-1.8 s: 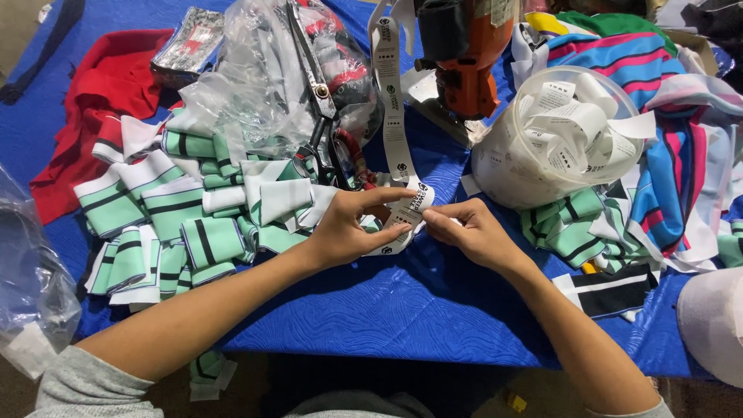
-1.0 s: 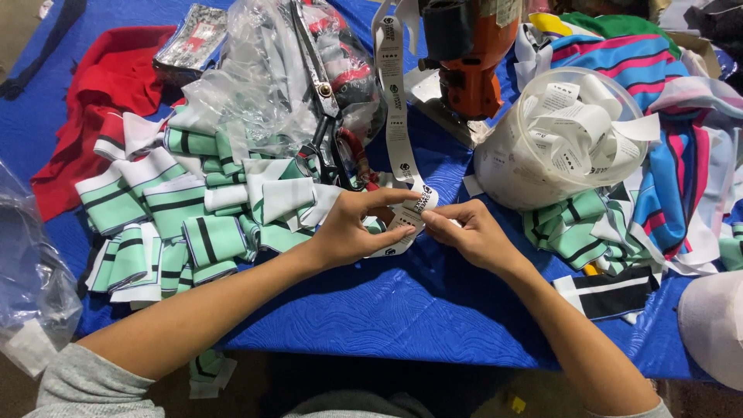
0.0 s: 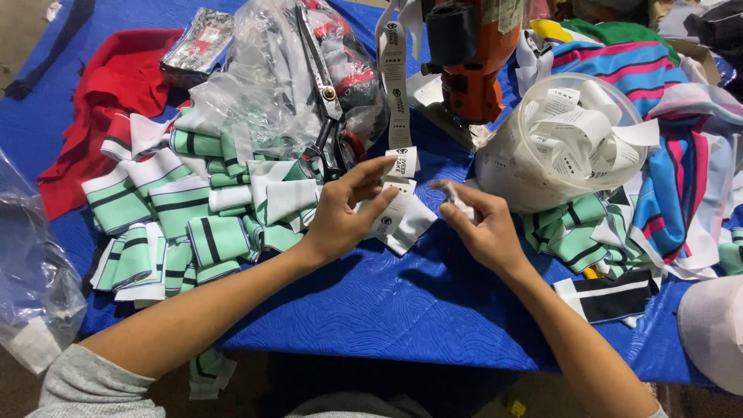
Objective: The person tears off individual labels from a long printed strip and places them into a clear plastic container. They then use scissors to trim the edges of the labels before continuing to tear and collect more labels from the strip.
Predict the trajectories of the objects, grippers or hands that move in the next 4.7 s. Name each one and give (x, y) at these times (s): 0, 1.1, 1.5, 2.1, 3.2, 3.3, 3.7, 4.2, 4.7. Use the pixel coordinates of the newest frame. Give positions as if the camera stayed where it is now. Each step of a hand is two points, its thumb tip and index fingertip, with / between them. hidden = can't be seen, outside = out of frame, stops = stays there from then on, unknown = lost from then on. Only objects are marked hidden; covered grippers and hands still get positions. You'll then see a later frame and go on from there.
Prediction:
small thread snips with white cloth-wrapped handle: (454, 199) (439, 195) stops
white printed label piece: (391, 207) (456, 197) (600, 136) (613, 123) hidden hidden hidden hidden hidden
left hand: (395, 193)/(396, 157) (401, 228)/(422, 200) (425, 255)/(430, 238) (594, 141)/(549, 161) (547, 142)/(525, 144) (537, 134)/(533, 154) (565, 150)/(531, 154) (522, 74)/(493, 92) (400, 171)/(398, 156)
right hand: (440, 207)/(435, 183) (460, 204)/(437, 219) (601, 159)/(605, 200) (629, 139)/(648, 105) (582, 145)/(579, 174) (613, 127)/(584, 127) (618, 152)/(613, 174) (497, 190)/(512, 184) (415, 208)/(408, 198)

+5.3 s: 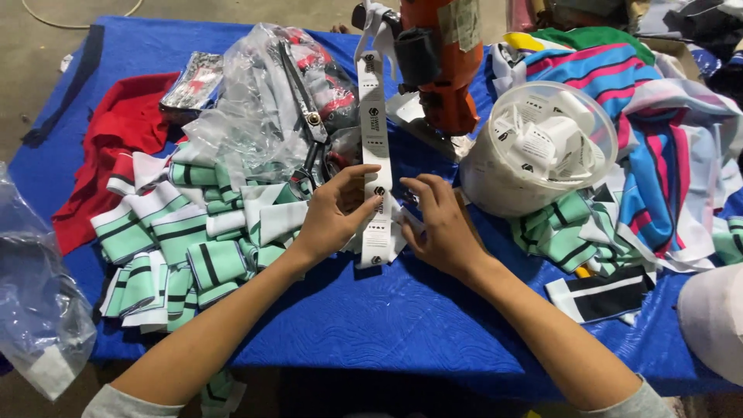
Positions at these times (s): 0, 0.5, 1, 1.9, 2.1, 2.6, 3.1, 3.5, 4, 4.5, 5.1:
long white printed label strip: (375, 157) (374, 160) (378, 166) (380, 166) (381, 166) (383, 167) (382, 172) (364, 174) (365, 173) (381, 190) (393, 190)
small thread snips with white cloth-wrapped handle: (412, 203) (429, 204) (417, 222) (426, 209) (425, 210) (428, 209) (422, 220) (419, 244) (420, 247) (436, 207) (434, 211)
left hand: (381, 201)/(383, 167) (375, 195)/(377, 163) (380, 198)/(376, 161) (383, 198)/(379, 171) (385, 200)/(382, 175) (382, 200)/(380, 176) (377, 194)/(374, 169) (352, 170)/(345, 154) (355, 172)/(347, 155) (376, 192)/(369, 164) (385, 211)/(393, 190)
right hand: (403, 218)/(402, 180) (403, 210)/(400, 198) (391, 237)/(396, 239) (405, 209)/(405, 222) (398, 217)/(401, 220) (400, 214)/(403, 218) (396, 232)/(408, 238) (397, 262)/(423, 274) (397, 266)/(385, 250) (408, 214)/(408, 215) (404, 217)/(414, 228)

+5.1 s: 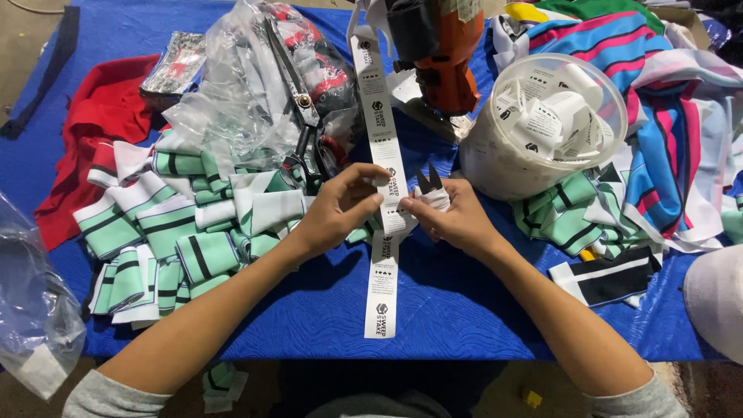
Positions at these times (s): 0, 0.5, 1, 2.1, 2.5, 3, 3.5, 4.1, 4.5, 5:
small thread snips with white cloth-wrapped handle: (433, 195) (434, 191) (418, 203) (406, 206) stops
left hand: (381, 197)/(389, 175) (394, 209)/(397, 182) (366, 187)/(380, 160) (392, 208)/(395, 171) stops
right hand: (402, 203)/(412, 214) (403, 193)/(414, 209) (413, 191)/(412, 221) (406, 199)/(387, 204) (407, 201)/(387, 199) (404, 202)/(386, 197) (404, 203)/(387, 199) (402, 202)/(389, 212) stops

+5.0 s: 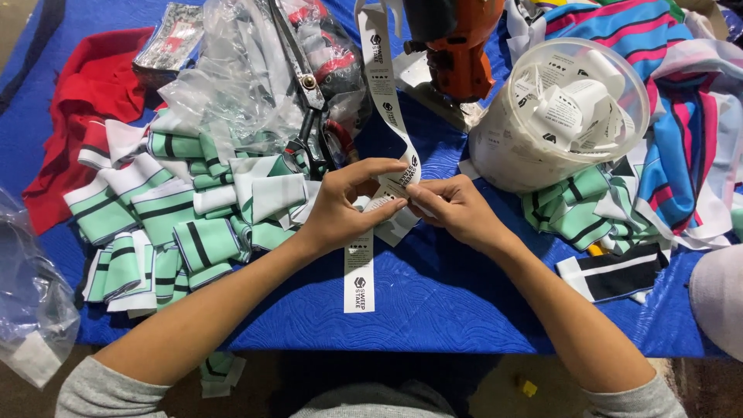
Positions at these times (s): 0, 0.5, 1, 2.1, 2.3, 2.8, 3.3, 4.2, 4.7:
long white printed label strip: (407, 166) (406, 166) (406, 165) (380, 97) (378, 93) (388, 99) stops
small thread snips with white cloth-wrapped handle: (417, 201) (416, 200) (419, 199) (428, 185) (435, 166) (421, 150) stops
white printed label piece: hidden hidden hidden (360, 241) (359, 237) (366, 232) (403, 190) (417, 184) (402, 198)
left hand: (402, 203)/(407, 163) (403, 203)/(407, 162) (403, 204)/(408, 163) (393, 181)/(390, 141) (378, 165)/(379, 130) (371, 163)/(371, 121) (405, 199)/(403, 173) (401, 199)/(410, 193) (393, 195)/(403, 180)
right hand: (409, 191)/(396, 207) (407, 191)/(394, 195) (406, 193)/(395, 191) (419, 165)/(420, 199) (423, 170)/(425, 157) (380, 214)/(369, 201) (405, 186)/(407, 173) (429, 164)/(427, 152) (404, 199)/(404, 194)

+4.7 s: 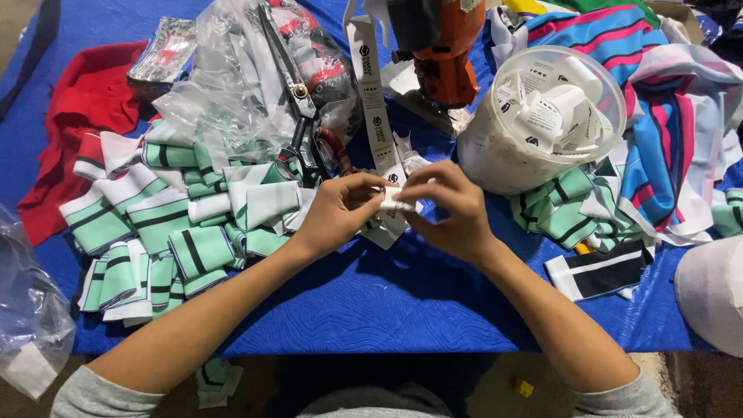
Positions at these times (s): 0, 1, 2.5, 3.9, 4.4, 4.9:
long white printed label strip: (375, 110) (375, 110) (382, 118) (371, 127) (376, 124) (375, 136)
white printed label piece: (395, 202) (534, 139) hidden hidden hidden hidden
left hand: (386, 199)/(395, 184) (396, 213)/(402, 188) (394, 218)/(384, 219) (421, 287)/(395, 260) (390, 197)/(386, 159) (388, 189)/(383, 157)
right hand: (397, 203)/(397, 197) (534, 137)/(546, 129) (511, 90)/(530, 105) (414, 164)/(420, 153) (387, 198)/(404, 191) (368, 221)/(373, 212)

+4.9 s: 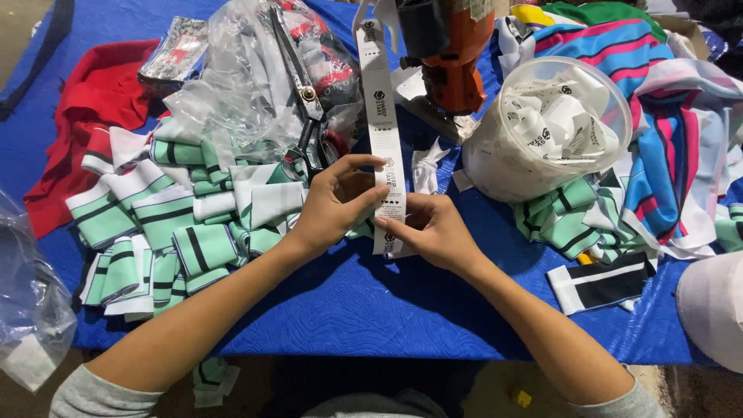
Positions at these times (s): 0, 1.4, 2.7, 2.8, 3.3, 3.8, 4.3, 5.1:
small thread snips with white cloth-wrapped handle: (426, 170) (419, 189) (406, 211) stops
left hand: (391, 193)/(388, 161) (370, 187)/(381, 159) (394, 220)/(402, 182) stops
right hand: (371, 224)/(376, 215) (420, 172)/(408, 196) (406, 207)/(390, 213) stops

